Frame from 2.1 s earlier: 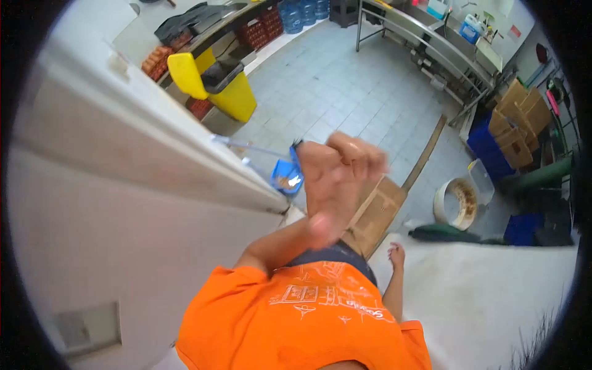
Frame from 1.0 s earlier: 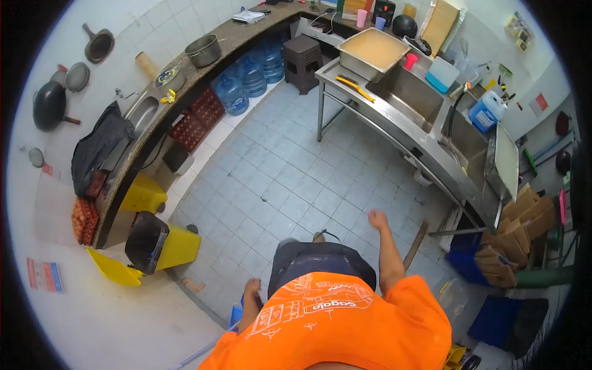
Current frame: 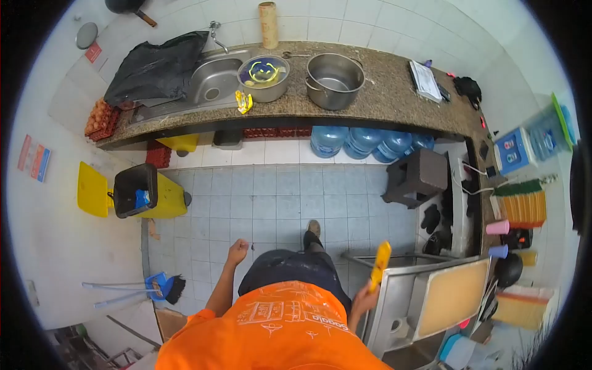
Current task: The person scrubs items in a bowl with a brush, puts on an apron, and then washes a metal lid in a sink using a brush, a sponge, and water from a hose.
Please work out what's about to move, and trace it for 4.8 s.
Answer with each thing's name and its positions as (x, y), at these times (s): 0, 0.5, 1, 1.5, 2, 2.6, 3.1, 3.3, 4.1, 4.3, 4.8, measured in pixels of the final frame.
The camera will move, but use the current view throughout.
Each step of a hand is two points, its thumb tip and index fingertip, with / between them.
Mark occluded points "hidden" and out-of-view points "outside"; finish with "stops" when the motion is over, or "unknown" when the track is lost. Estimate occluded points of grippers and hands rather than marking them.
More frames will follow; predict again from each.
yellow wire brush: (379, 266) (273, 74) (271, 79) (269, 75) (273, 55) (278, 73) (271, 55) (267, 54) (273, 67) (274, 68) (278, 74)
blue scouring pad: (264, 70) (264, 70) (264, 70) (259, 64) (254, 55) (261, 62) (253, 56) (253, 56) (255, 56) (254, 52) (262, 58)
left hand: (247, 244)/(246, 242) (243, 242)/(243, 241) (206, 220)/(208, 220) (217, 193)/(218, 195) (219, 198)/(221, 200) (220, 196)/(221, 198) (223, 201)/(224, 203) (221, 201)/(223, 203) (223, 204)/(224, 206) (223, 203)/(224, 204) (222, 198)/(223, 201)
right hand: (371, 281)/(376, 282) (286, 78)/(285, 76) (273, 72)/(273, 72) (268, 66)/(270, 67) (278, 43)/(278, 44) (277, 64)/(279, 64) (275, 42)/(276, 45) (272, 43)/(272, 45) (274, 56)/(273, 58) (278, 57)/(278, 59) (278, 67)/(279, 67)

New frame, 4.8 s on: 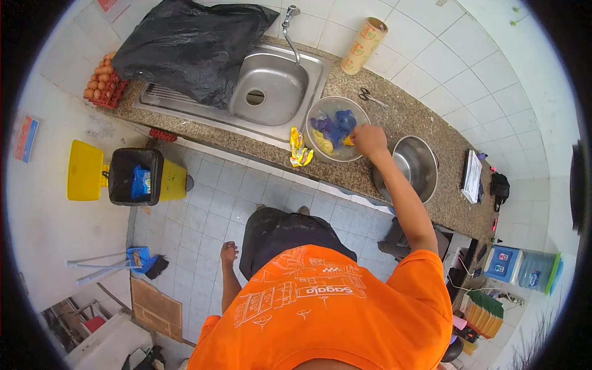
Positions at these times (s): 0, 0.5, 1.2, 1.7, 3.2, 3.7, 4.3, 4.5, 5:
yellow wire brush: (350, 141) (353, 139) (348, 141) (344, 140) (357, 136) (353, 130) (346, 141) (364, 139) (365, 149)
blue scouring pad: (344, 121) (343, 118) (343, 118) (343, 118) (343, 118) (339, 116) (326, 123) stops
left hand: (232, 242)/(233, 242) (232, 242)/(232, 241) (233, 241)/(234, 240) (230, 242)/(230, 242) (231, 245)/(232, 245) (230, 239)/(231, 239) (234, 241)/(234, 238) (231, 230)/(232, 228) (232, 195)/(231, 195)
right hand: (357, 140)/(358, 138) (368, 143)/(367, 141) (370, 149)/(367, 147) (354, 142)/(352, 141) (381, 142)/(379, 139) (367, 137)/(366, 134) (357, 149)/(358, 150) (369, 155)/(372, 152) (362, 165)/(364, 161)

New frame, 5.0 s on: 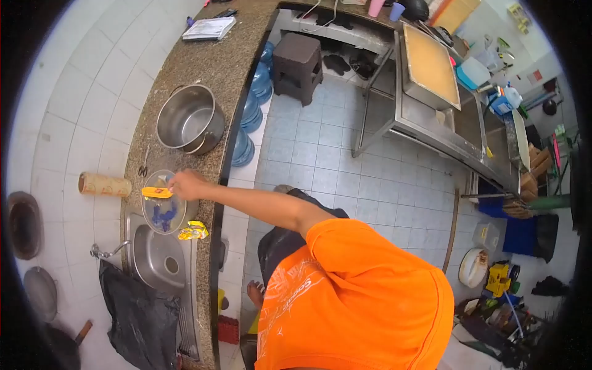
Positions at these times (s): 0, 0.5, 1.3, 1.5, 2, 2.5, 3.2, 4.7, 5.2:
yellow wire brush: (159, 192) (354, 110) (475, 136) (471, 140) (471, 137) (427, 107) (263, 140) (417, 108) (417, 108)
left hand: (251, 282)/(253, 281) (274, 278)/(274, 276) (359, 188)/(357, 188) (350, 195)/(350, 195) (350, 195)/(347, 197) (330, 254)/(330, 256) (280, 284)/(281, 283) (303, 243)/(307, 246) (215, 273)/(215, 271)
right hand: (172, 191)/(171, 188) (368, 132)/(361, 135) (477, 144)/(474, 148) (473, 146)/(470, 148) (470, 141)/(468, 145) (436, 125)/(434, 130) (276, 156)/(278, 167) (368, 189)/(371, 197) (290, 194)/(296, 201)

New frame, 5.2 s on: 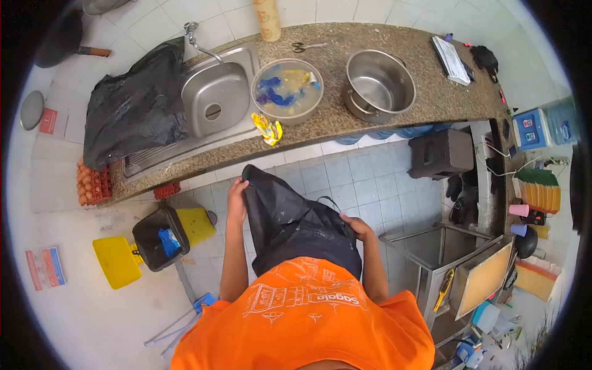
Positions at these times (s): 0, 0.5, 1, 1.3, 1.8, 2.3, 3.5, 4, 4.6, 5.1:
left hand: (247, 179)/(248, 178) (231, 138)/(231, 138) (249, 100)/(249, 102) (245, 98)/(247, 98) (250, 95)/(249, 96) (250, 95)/(248, 96) (250, 95)/(249, 96) (246, 99)/(245, 99) (274, 131)/(275, 129) (324, 180)/(325, 166)
right hand: (346, 214)/(341, 220) (343, 124)/(344, 124) (333, 94)/(326, 91) (324, 98)/(325, 96) (324, 95)/(324, 95) (324, 96)/(324, 95) (325, 96)/(324, 95) (336, 104)/(336, 103) (368, 191)/(367, 189) (412, 260)/(411, 259)

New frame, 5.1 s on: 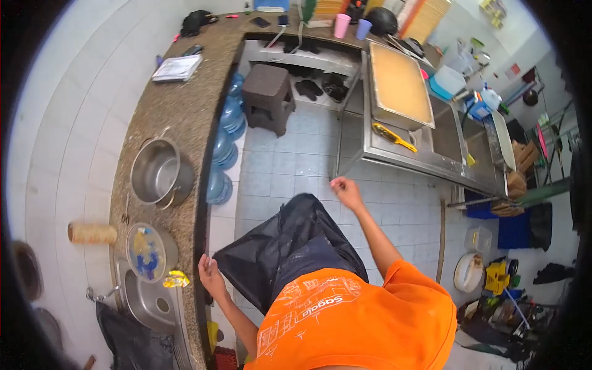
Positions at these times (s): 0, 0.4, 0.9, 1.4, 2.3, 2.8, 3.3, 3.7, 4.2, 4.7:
yellow wire brush: (394, 138) (391, 135) (383, 140) (206, 216) (137, 244) (144, 253) (144, 247) (140, 248) (137, 267) (146, 257)
blue scouring pad: (147, 264) (147, 264) (147, 264) (147, 264) (147, 264) (146, 269) (147, 267) (143, 270) (141, 279) (138, 281)
left hand: (213, 261)/(204, 256) (270, 247)/(261, 239) (271, 294)/(265, 293) (283, 312)/(280, 313) (285, 325)/(284, 323) (276, 312)/(275, 309) (282, 312)/(282, 309) (274, 314)/(275, 312) (285, 311)/(285, 309) (287, 310)/(288, 308)
right hand: (333, 184)/(333, 183) (406, 144)/(406, 138) (393, 153)/(393, 146) (222, 217)/(217, 210) (135, 239)/(131, 238) (142, 243)/(141, 242) (142, 240)/(139, 240) (134, 238)/(133, 243) (128, 252)/(128, 259) (140, 249)/(139, 255)

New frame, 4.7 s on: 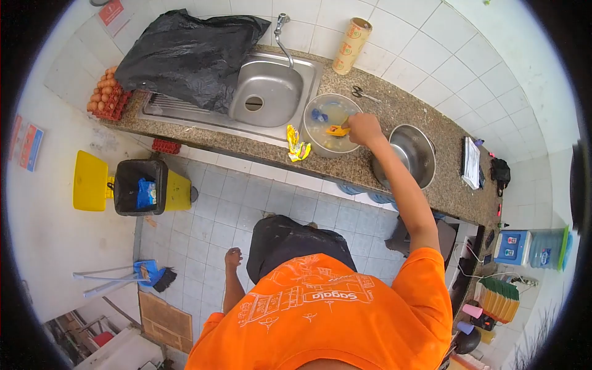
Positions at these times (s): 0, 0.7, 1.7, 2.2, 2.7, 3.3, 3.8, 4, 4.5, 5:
yellow wire brush: (339, 130) (349, 109) (371, 113) (364, 128) (355, 132) (355, 129) (355, 123) (349, 118) (327, 124) (330, 125)
blue scouring pad: (319, 116) (337, 130) (337, 130) (337, 130) (335, 128) (333, 126) (327, 123) (323, 121) (323, 109) hidden
right hand: (356, 134)/(348, 128) (376, 115)/(365, 109) (393, 116)/(385, 110) (383, 130)/(377, 125) (366, 130)/(362, 127) (370, 128)/(365, 125) (376, 125)/(370, 120) (365, 121)/(360, 115) (342, 124)/(335, 120) (338, 125)/(335, 118)

